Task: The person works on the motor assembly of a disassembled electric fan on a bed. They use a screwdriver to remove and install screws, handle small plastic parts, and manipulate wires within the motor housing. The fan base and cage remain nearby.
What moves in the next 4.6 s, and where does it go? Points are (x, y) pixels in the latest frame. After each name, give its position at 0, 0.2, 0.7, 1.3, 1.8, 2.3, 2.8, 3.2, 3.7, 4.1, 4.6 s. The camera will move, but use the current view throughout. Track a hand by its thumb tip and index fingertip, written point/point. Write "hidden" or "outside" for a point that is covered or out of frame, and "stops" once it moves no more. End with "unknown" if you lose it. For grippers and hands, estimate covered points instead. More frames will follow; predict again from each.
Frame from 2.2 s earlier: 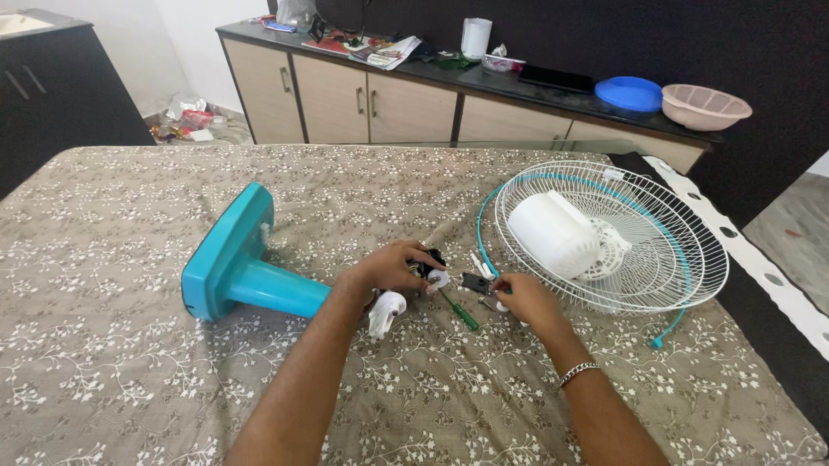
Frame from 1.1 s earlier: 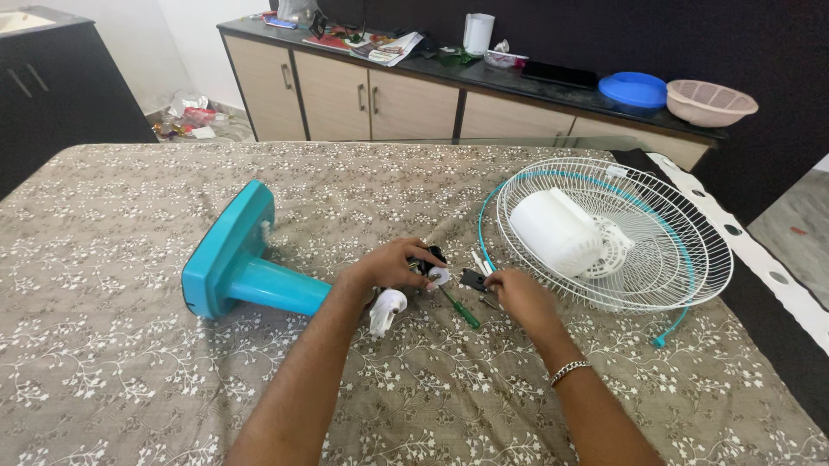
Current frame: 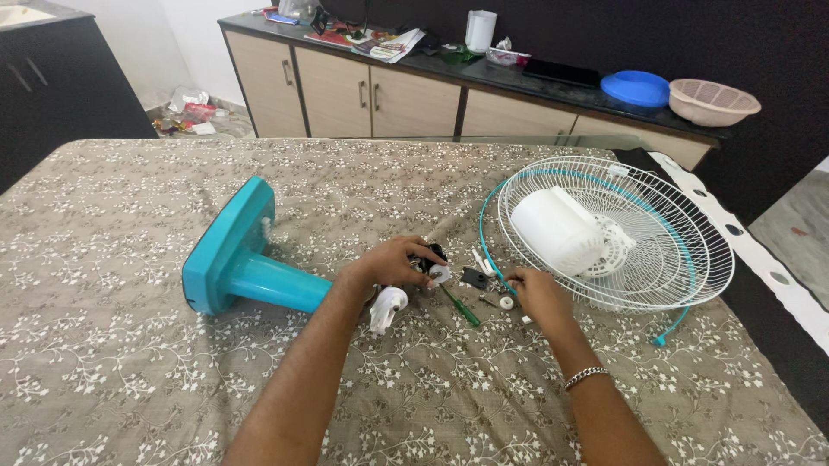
right hand: (514, 282)/(504, 279) (513, 287)/(507, 287) (508, 289)/(509, 286) (507, 294)/(508, 290) (510, 279)/(513, 289) (496, 283)/(509, 275) (458, 271)/(458, 269) (446, 281)/(441, 276) stops

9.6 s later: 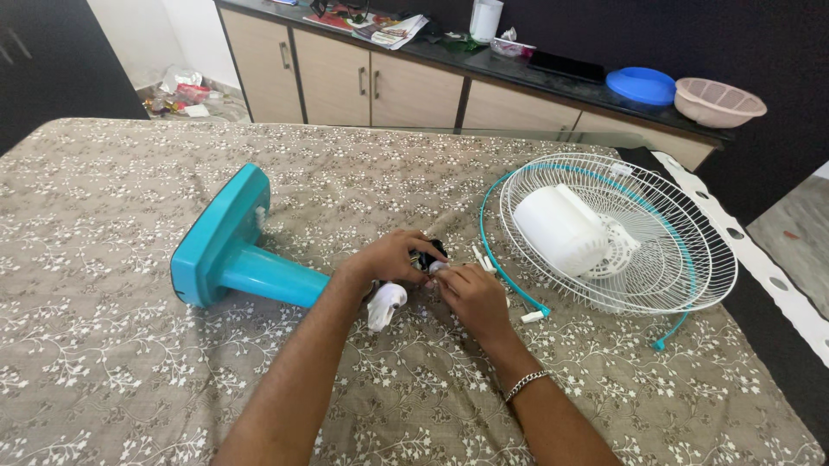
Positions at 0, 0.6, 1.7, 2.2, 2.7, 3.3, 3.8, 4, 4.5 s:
green-handled screwdriver: hidden hidden hidden (461, 302) (483, 269) (460, 305) (460, 306) (460, 306) (451, 292)
right hand: (438, 285)/(442, 273) (438, 282)/(440, 271) (443, 272)/(449, 270) (460, 316)/(464, 306) (472, 270)/(475, 267) (450, 301)/(455, 297) (446, 301)/(455, 300) (446, 301)/(453, 298) (440, 302)/(439, 296)

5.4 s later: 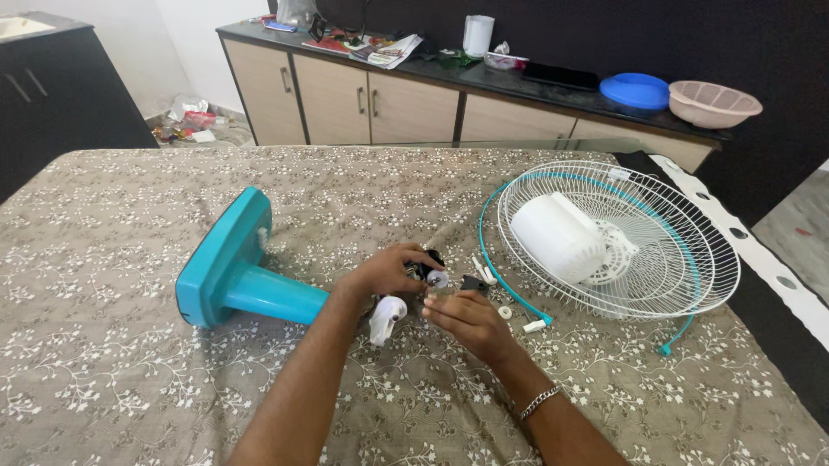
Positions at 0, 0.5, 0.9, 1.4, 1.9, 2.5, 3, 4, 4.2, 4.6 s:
green-handled screwdriver: (438, 298) (437, 299) (438, 294) (442, 293) (437, 300) (460, 296) (458, 305) (449, 301) stops
right hand: (436, 321)/(426, 313) (441, 321)/(430, 312) (438, 325)/(428, 313) (446, 314)/(438, 293) (435, 318)/(426, 310) (453, 303)/(475, 302) (462, 317)/(468, 313) (448, 303)/(452, 308) stops

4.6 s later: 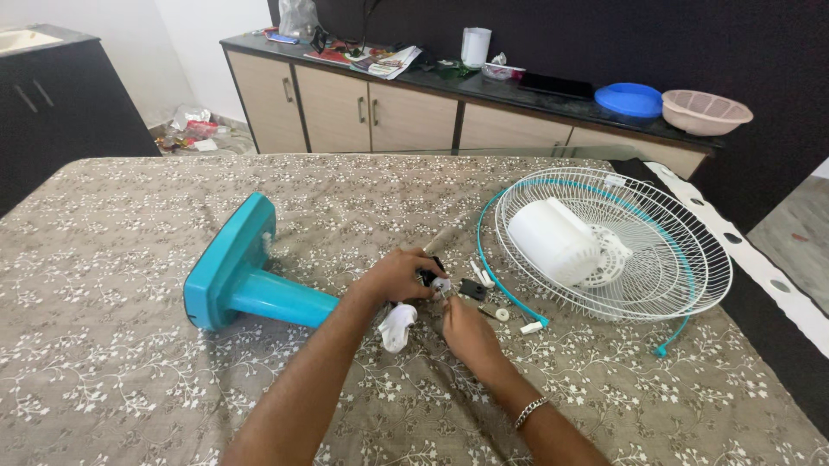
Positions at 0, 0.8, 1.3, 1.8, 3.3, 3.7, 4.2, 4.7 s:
fan motor assembly: (429, 273) (429, 272) (427, 272) (427, 273) (409, 289) (407, 290) (412, 292) (413, 295)
green-handled screwdriver: (447, 303) (443, 302) (449, 319) (455, 324) (486, 339) (486, 339) hidden hidden
white plastic neck joint: (398, 326) (398, 326) (398, 326) (398, 326) (398, 326) (398, 326) (359, 325) (362, 304)
left hand: (433, 297)/(444, 276) (431, 297)/(441, 274) (431, 302)/(441, 276) (431, 299)/(441, 275) (326, 269)/(309, 262) (283, 308)/(241, 315) (280, 293)/(245, 298) (271, 294)/(223, 312)
right hand: (448, 309)/(451, 309) (444, 300)/(438, 307) (445, 297)/(437, 302) (447, 293)/(443, 297) (430, 282)/(446, 263) (396, 290)/(397, 259) (400, 292)/(408, 265) (423, 267)/(421, 270)

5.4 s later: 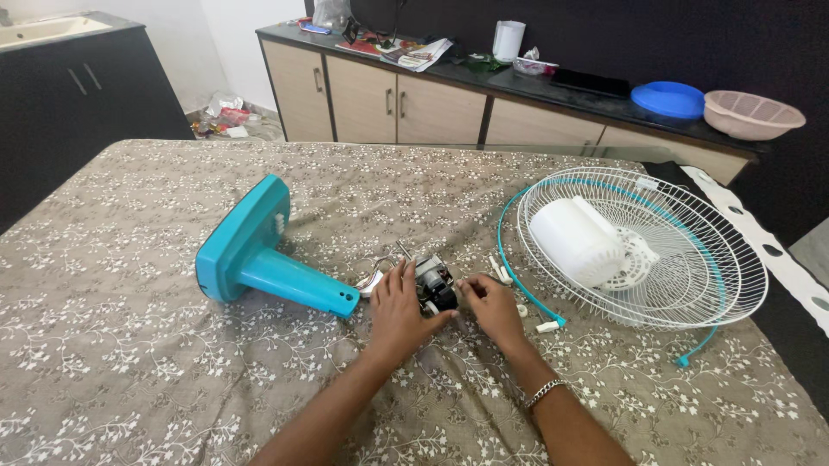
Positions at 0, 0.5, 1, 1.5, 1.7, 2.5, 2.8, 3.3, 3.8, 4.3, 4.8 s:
teal fan base: (256, 256) (256, 256) (256, 256) (256, 256) (256, 256) (264, 256) (265, 257) (275, 254) stops
black plastic cover plate: (491, 280) (491, 280) (491, 280) (491, 280) (491, 280) (491, 280) (491, 280) (491, 280) (485, 283) (492, 278) (457, 288)
white plastic neck joint: (372, 283) (374, 268) (388, 258) (444, 248) (437, 246) stops
left hand: (455, 316)/(409, 261) (441, 317)/(416, 256) (437, 311)/(423, 255) (399, 295)/(396, 263) (400, 309)/(397, 268) (300, 278)/(252, 284) (313, 275)/(294, 275) (374, 283)/(369, 291) (415, 309)/(404, 270) (401, 295)/(377, 271) (405, 305)/(393, 281)
right hand: (461, 284)/(463, 286) (458, 296)/(463, 292) (466, 293)/(466, 283) (449, 298)/(455, 286) (451, 298)/(455, 279) (455, 290)/(462, 274) (465, 284)/(463, 279) (516, 267)/(515, 262) (488, 285)/(497, 273) (491, 284)/(498, 272) (451, 297)/(452, 284)

